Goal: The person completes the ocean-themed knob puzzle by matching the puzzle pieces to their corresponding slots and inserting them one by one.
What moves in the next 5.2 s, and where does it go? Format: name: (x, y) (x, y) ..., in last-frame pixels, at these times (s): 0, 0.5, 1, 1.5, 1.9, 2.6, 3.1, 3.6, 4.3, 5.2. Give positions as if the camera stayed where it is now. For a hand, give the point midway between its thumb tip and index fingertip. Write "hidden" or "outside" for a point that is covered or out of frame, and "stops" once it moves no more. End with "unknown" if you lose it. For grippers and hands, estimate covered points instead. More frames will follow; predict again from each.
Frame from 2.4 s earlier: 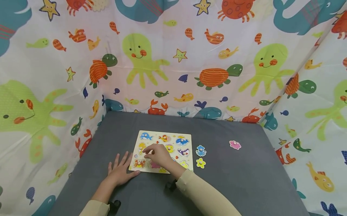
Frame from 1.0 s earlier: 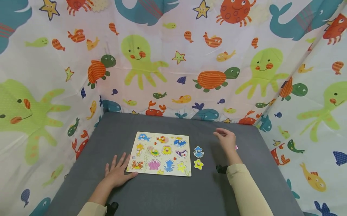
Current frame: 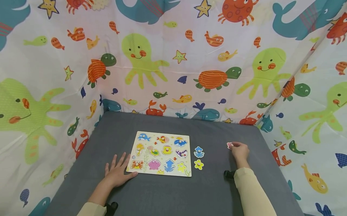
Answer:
pink octopus puzzle piece: (232, 145) (231, 146) (225, 143) (215, 140) (206, 139) (186, 145) (171, 151) (159, 160) (154, 165) (153, 165)
right hand: (232, 144) (232, 144) (225, 140) (216, 136) (206, 136) (185, 143) (171, 149) (160, 157) (152, 163) (153, 163)

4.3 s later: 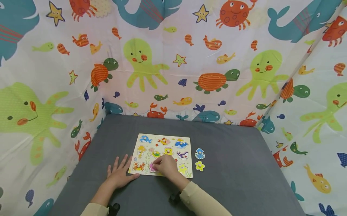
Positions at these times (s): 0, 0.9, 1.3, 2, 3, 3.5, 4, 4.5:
blue squid puzzle piece: (200, 154) (200, 154) (200, 154) (200, 154) (199, 153) (199, 153) (195, 153) (184, 158)
right hand: (154, 164) (155, 164) (155, 163) (177, 149) (200, 150) (199, 151) (195, 151) (185, 154)

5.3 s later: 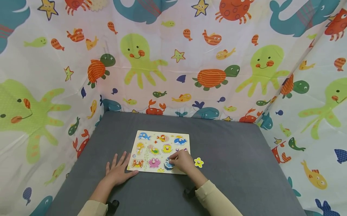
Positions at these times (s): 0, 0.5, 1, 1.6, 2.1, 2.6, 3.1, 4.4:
yellow starfish puzzle piece: (199, 162) (199, 162) (199, 162) (199, 162) (199, 162) (199, 162) (198, 162) (182, 164)
right hand: (170, 159) (169, 161) (168, 162) (169, 162) (180, 156) (191, 156) (199, 160) (183, 162)

